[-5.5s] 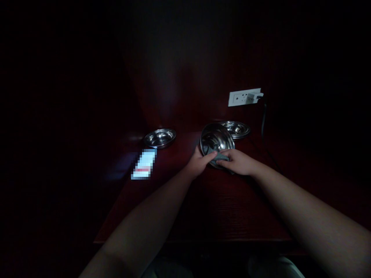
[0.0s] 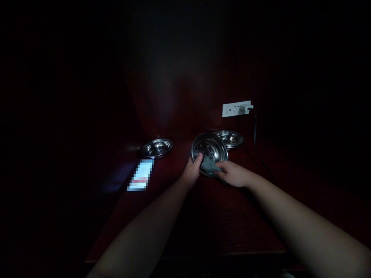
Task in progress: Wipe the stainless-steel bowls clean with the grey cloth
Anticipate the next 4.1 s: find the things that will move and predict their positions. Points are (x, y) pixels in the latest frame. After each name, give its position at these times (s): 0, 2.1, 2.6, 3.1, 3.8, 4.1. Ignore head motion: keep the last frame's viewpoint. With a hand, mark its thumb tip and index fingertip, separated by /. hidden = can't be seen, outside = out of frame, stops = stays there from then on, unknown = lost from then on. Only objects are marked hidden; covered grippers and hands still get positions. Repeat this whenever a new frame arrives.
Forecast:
right hand: (215, 173)/(214, 177) (206, 165)/(212, 174) (213, 194)/(202, 170) (209, 176)/(205, 173) (207, 185)/(200, 165) (212, 179)/(202, 174)

